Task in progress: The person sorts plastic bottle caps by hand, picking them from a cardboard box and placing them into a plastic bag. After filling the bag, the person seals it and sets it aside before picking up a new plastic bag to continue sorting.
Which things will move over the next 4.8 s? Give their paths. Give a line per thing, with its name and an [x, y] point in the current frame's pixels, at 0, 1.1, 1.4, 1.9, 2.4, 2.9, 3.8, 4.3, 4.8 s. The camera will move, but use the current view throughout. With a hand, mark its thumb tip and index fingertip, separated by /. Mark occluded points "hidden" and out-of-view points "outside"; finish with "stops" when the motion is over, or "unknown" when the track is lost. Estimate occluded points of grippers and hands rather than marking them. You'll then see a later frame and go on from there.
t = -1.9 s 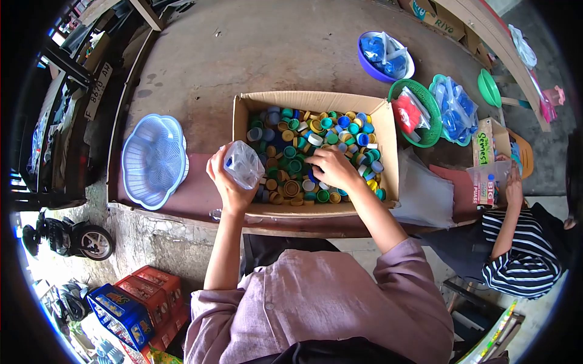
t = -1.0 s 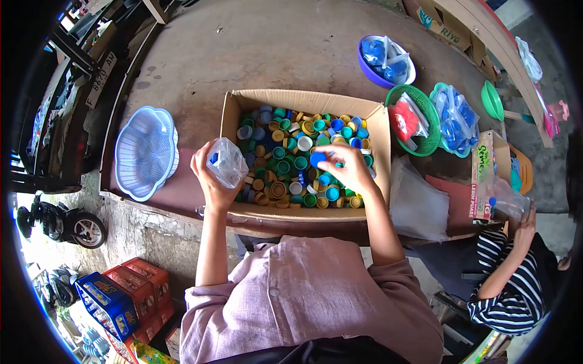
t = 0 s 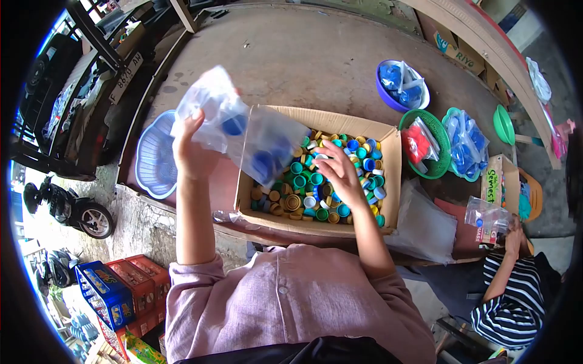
clear plastic bag: [239, 130] [237, 164] [236, 164] [237, 163] [242, 164] [241, 165] [237, 162] [233, 160] [231, 163]
blue bottle cap: hidden hidden hidden hidden [248, 163] [235, 167] hidden hidden hidden
blue bottle cap: hidden hidden hidden hidden hidden hidden [361, 144] [236, 164] hidden
left hand: [201, 112]/[212, 81] [251, 162]/[213, 149] [252, 163]/[216, 149] [253, 163]/[217, 147] [258, 167]/[223, 150] [254, 165]/[220, 148] [253, 163]/[217, 146] [256, 167]/[215, 151] [250, 162]/[209, 148]
right hand: [318, 164]/[324, 139] [334, 182]/[336, 176] [325, 184]/[328, 181] [355, 152]/[362, 151] [261, 168]/[260, 163] [367, 140]/[365, 129] [353, 145]/[359, 131] [234, 179]/[243, 158] [303, 167]/[305, 157]

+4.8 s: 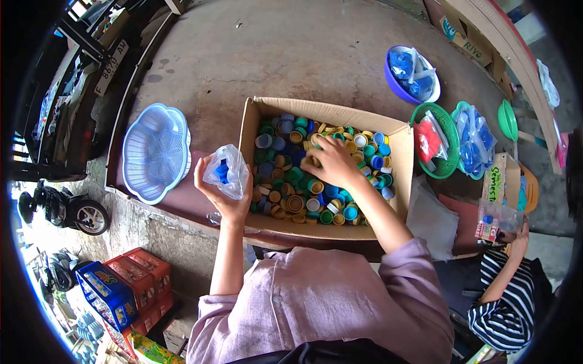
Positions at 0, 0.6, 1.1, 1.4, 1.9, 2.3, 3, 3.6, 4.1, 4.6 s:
right hand: [307, 165]/[309, 154] [314, 125]/[320, 126] [248, 154]/[250, 147] [303, 159]/[305, 153] [324, 150]/[316, 145] [269, 173]/[265, 154] [273, 150]/[270, 132] [301, 194]/[288, 177] [295, 152]/[288, 141] [317, 153]/[315, 146]

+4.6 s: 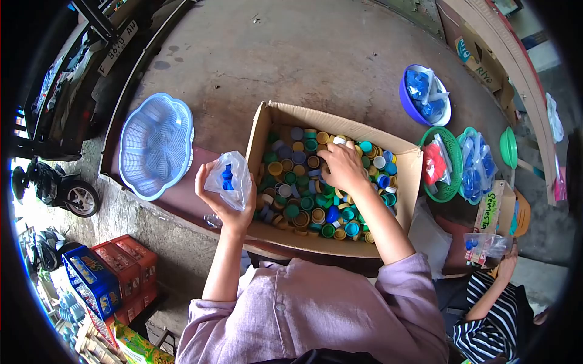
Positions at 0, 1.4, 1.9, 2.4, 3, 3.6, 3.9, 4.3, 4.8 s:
blue bottle cap: hidden hidden hidden hidden [302, 189] [233, 182] stops
right hand: [326, 166]/[324, 158] [356, 193]/[358, 178] [300, 172]/[293, 162] [308, 178]/[305, 176] [299, 199]/[303, 179] [324, 207]/[320, 190] [328, 209]/[315, 200] [329, 180]/[327, 176] [317, 207]/[321, 196]

